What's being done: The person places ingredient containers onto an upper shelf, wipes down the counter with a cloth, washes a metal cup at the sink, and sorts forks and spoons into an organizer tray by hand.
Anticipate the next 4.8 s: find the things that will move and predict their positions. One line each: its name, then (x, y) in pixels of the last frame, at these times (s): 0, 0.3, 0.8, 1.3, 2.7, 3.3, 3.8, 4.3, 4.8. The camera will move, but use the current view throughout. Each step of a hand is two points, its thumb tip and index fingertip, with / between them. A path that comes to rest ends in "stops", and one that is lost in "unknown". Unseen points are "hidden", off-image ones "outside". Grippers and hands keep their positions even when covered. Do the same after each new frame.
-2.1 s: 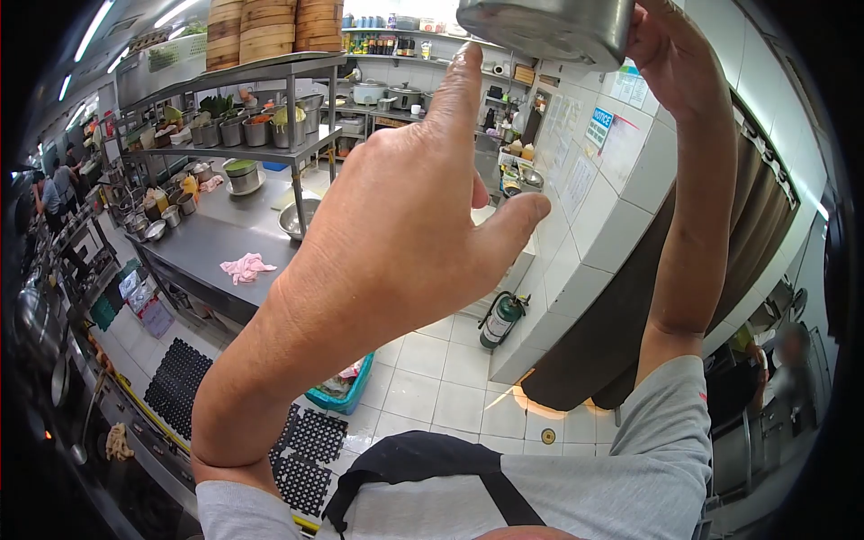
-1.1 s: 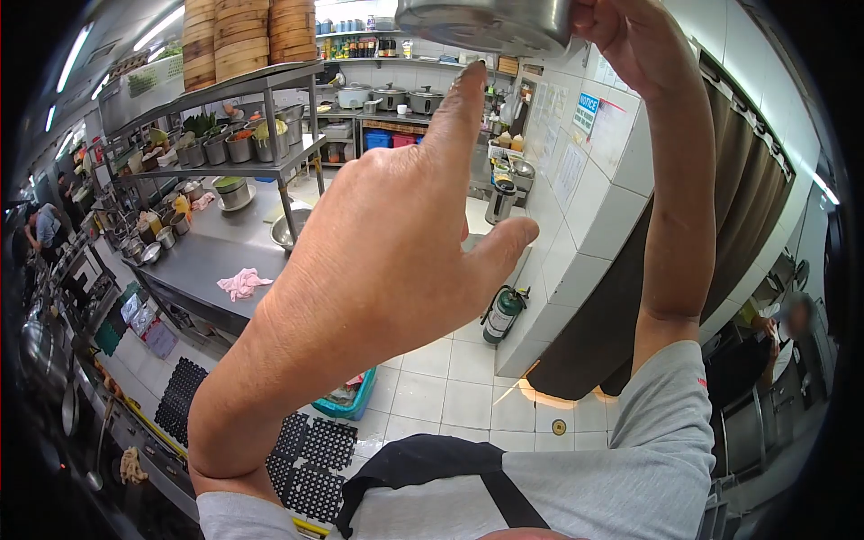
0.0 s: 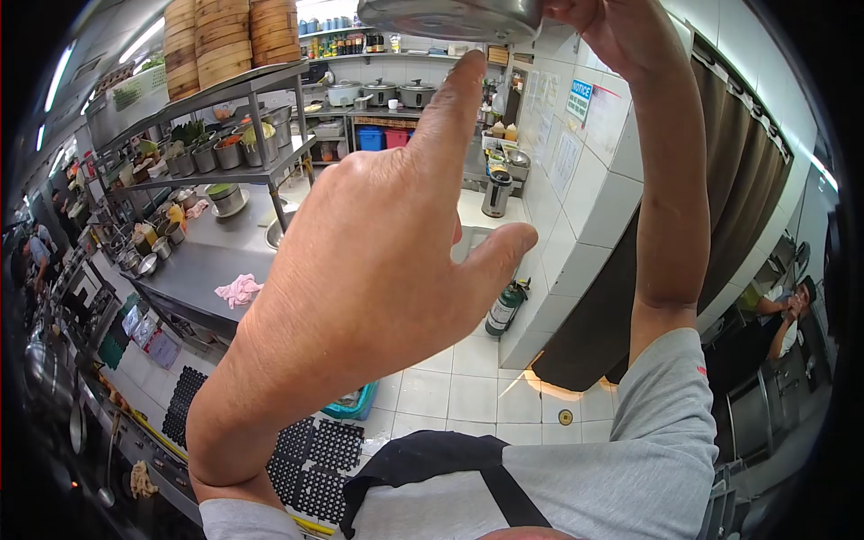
stainless steel cup: (451, 16) (441, 9) (436, 14) (424, 52) outside outside hidden hidden outside
left hand: (499, 229)/(461, 70) (517, 202)/(488, 46) (621, 222)/(513, 64) (437, 409)/(449, 304) outside outside unknown
right hand: outside outside outside outside (368, 539)/(344, 531) outside outside/(346, 535) outside/(361, 535) outside/(358, 534)

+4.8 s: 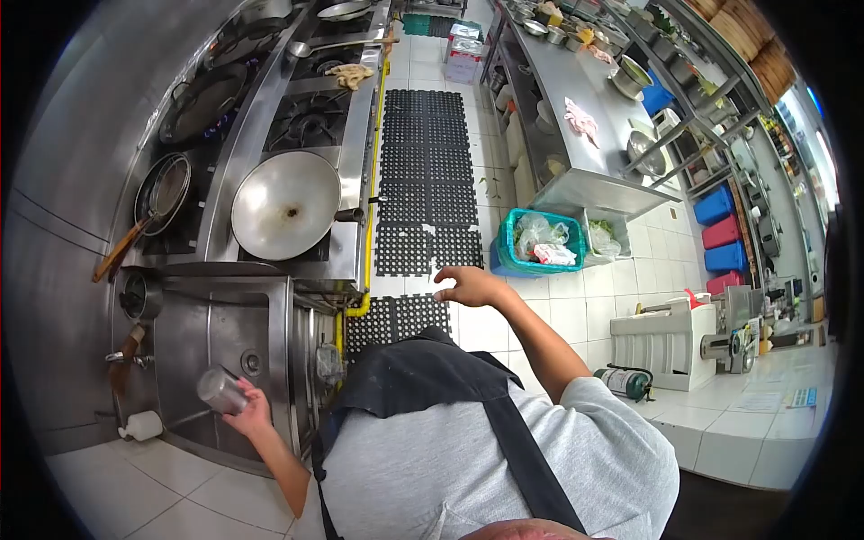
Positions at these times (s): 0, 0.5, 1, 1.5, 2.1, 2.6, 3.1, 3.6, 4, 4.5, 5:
stainless steel cup: (223, 391) (254, 302) (443, 246) (456, 274) (476, 279) (504, 255) (700, 269) hidden hidden hidden hidden
left hand: (220, 414)/(237, 383) (230, 333)/(249, 319) (454, 288)/(420, 278) (464, 324)/(430, 303) (473, 334)/(443, 303) (485, 297)/(471, 278) (490, 348)/(493, 325) (520, 350)/(514, 334) (515, 349)/(507, 335) (512, 349)/(503, 337) (518, 348)/(510, 337)
right hand: (435, 298)/(439, 282) (439, 288)/(438, 277) (497, 238)/(443, 235) (526, 234)/(469, 238) (540, 243)/(470, 248) (533, 273)/(529, 278) (714, 298)/(714, 301) unknown

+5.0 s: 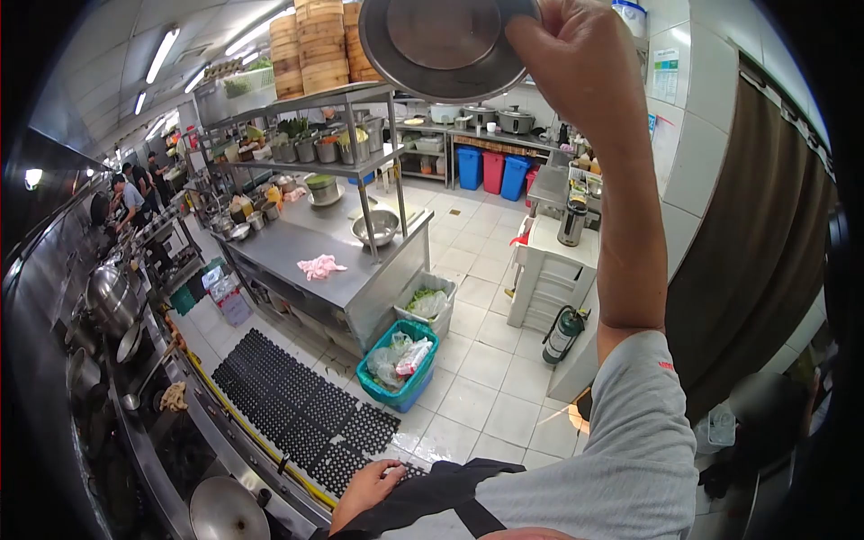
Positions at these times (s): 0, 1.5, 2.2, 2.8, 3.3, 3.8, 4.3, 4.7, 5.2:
stainless steel cup: (450, 40) (223, 310) (229, 294) (198, 281) (198, 277) (204, 273) (240, 283) (245, 278) hidden
pink cloth: (321, 266) (321, 266) (321, 266) (318, 266) (291, 243) (270, 231) stops
left hand: (403, 471)/(398, 467) (284, 384)/(283, 384) (225, 310)/(225, 315) (192, 287)/(194, 286) (191, 281)/(191, 281) (199, 277)/(199, 279) (235, 286)/(236, 290) (246, 279)/(248, 280) (240, 316)/(240, 319)
right hand: (522, 16)/(541, 51) (236, 293)/(243, 295) (232, 279)/(237, 278) (301, 253)/(310, 255) (272, 238)/(282, 234) (258, 231)/(262, 226) (251, 237)/(258, 228) (259, 239)/(264, 229) (258, 232)/(263, 224)

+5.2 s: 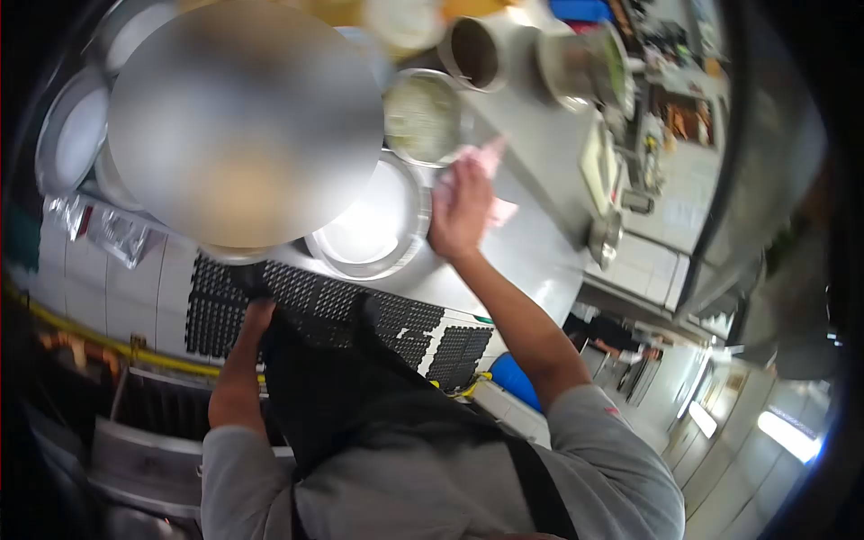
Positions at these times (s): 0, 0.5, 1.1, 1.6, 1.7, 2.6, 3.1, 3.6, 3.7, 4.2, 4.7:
pink cloth: (479, 186) (521, 220) (577, 326) (561, 327) (570, 330) (577, 322) (578, 300) (583, 269) (584, 271) (575, 264) (575, 264)
left hand: (273, 303)/(271, 304) (318, 355)/(315, 347) (411, 352)/(402, 348) (382, 348)/(373, 342) (380, 348)/(371, 342) (558, 340)/(558, 327) (562, 336)/(568, 304) (576, 311)/(577, 278) (577, 313)/(581, 281) (583, 315)/(587, 301) (652, 425)/(650, 426)
right hand: (440, 192)/(461, 159) (490, 246)/(504, 216) (575, 317)/(586, 313) (565, 323)/(564, 309) (585, 313)/(584, 300) (454, 426)/(454, 423) (480, 434)/(474, 434) (523, 414)/(518, 412) (529, 410)/(524, 408) (509, 414)/(506, 414) (541, 397)/(539, 396)

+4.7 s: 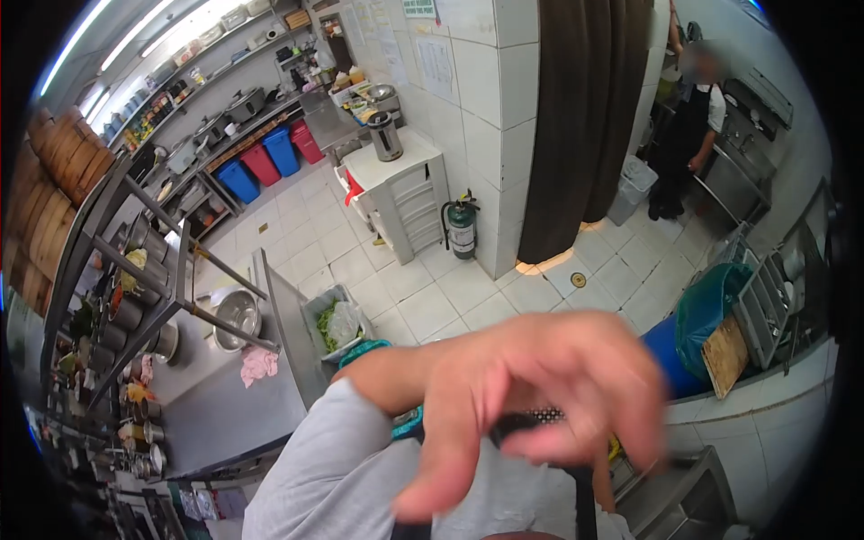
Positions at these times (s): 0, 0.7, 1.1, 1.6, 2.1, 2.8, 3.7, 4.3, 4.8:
left hand: (412, 484)/(569, 450) (572, 191)/(577, 207) (421, 337)/(417, 335) (441, 277)/(441, 279) (404, 311)/(404, 315) (484, 322)/(487, 328) (582, 391)/(586, 389) (608, 382)/(610, 377) (612, 360)/(607, 356)
right hand: (588, 430)/(584, 433) (590, 417)/(592, 420) (585, 363)/(588, 365) (557, 223)/(558, 221) (549, 68)/(549, 69) (528, 235)/(531, 239) (509, 262)/(503, 266) (487, 306)/(483, 309) (472, 346)/(473, 349)

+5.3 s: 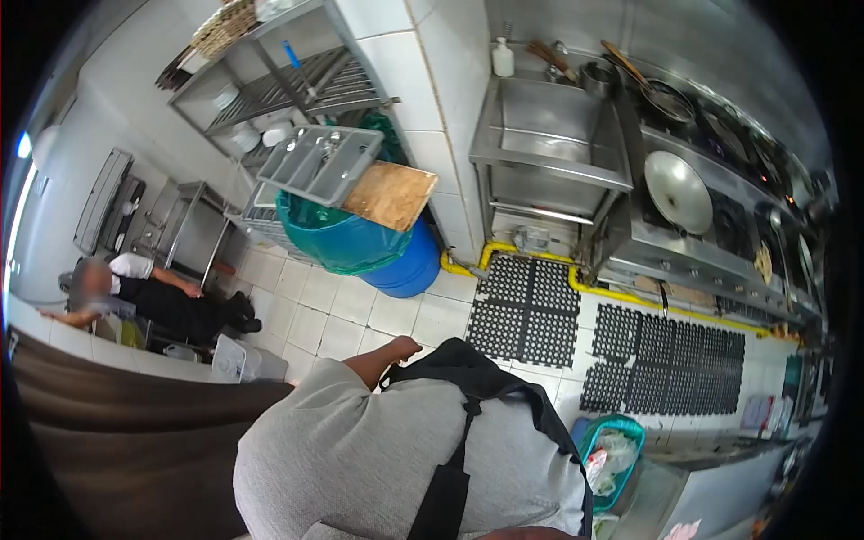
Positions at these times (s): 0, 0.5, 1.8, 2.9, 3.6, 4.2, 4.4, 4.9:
left hand: (423, 347)/(415, 356) (416, 350)/(418, 350) (297, 166)/(301, 162) (305, 170)/(304, 168) (301, 165)/(304, 168) (301, 169)/(308, 168) (302, 169)/(309, 171) (299, 162)/(303, 168)
right hand: (550, 434)/(553, 436) (560, 402)/(563, 404) (308, 181)/(308, 178) stops

